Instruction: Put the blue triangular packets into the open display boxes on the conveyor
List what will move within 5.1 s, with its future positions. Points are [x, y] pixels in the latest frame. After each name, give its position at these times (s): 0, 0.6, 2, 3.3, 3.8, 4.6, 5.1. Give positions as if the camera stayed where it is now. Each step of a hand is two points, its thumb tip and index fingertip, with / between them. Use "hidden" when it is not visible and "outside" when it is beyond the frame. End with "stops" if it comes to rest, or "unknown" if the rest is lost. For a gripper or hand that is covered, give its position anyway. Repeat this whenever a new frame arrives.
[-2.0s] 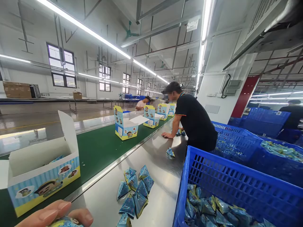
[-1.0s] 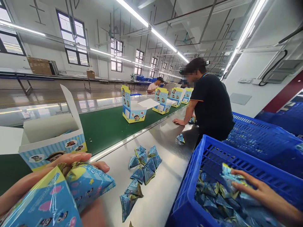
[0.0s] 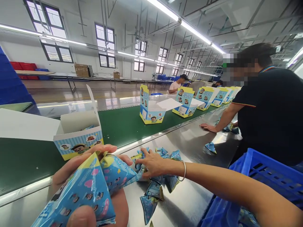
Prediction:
bunch of blue triangular packets: [90, 189] [150, 147] [146, 162] hidden hidden hidden hidden
blue and yellow display box: [152, 112] [152, 112] [154, 113] [156, 114] [151, 116] [160, 112] [160, 112]
blue triangular packet: hidden hidden hidden hidden hidden [192, 124] [208, 116]
left hand: [85, 195]/[87, 158] [152, 136]/[144, 132] [147, 163]/[145, 154] [150, 101]/[143, 101] [134, 111]/[135, 113] [161, 129]/[158, 129] [175, 128]/[173, 124]
right hand: [142, 180]/[134, 164] [168, 162]/[169, 129] [157, 98]/[159, 93] unknown

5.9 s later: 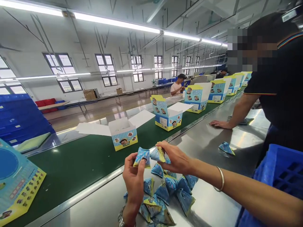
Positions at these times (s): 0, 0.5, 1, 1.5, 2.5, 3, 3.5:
blue and yellow display box: [124, 135] [124, 135] [124, 136] [112, 143] [121, 139] stops
blue triangular packet: [159, 154] [167, 167] [171, 152] [175, 144] [181, 143] [189, 129] [186, 111]
blue triangular packet: [143, 158] [156, 163] hidden hidden hidden hidden hidden
left hand: [142, 159]/[136, 156] [153, 155]/[149, 148] [126, 135]/[124, 131] [111, 141]/[110, 138] [182, 136]/[183, 133] unknown
right hand: [161, 163]/[155, 149] [169, 172]/[152, 159] [172, 157]/[164, 147] [176, 148]/[170, 138] [182, 148]/[175, 139] [187, 132]/[185, 127] [182, 112]/[182, 108]

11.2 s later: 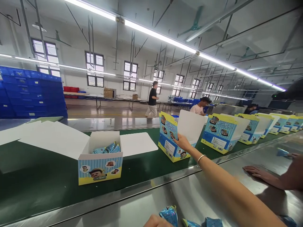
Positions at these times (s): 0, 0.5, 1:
right hand: [173, 138]/[171, 131] [172, 151]/[161, 146] [183, 153]/[177, 144]

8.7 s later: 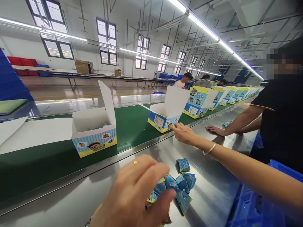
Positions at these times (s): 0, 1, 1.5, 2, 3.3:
blue triangular packet: hidden [157, 157] [176, 162] [194, 155] [219, 149]
blue triangular packet: hidden [221, 128] [223, 162] [213, 163] hidden
left hand: [170, 185]/[169, 174] [154, 161]/[148, 144] [174, 171]/[164, 160] [196, 155]/[186, 146] [227, 155]/[204, 136]
right hand: [175, 133]/[170, 128] [214, 133]/[213, 116] [226, 173]/[236, 153] [211, 164]/[206, 149] [210, 161]/[219, 144]

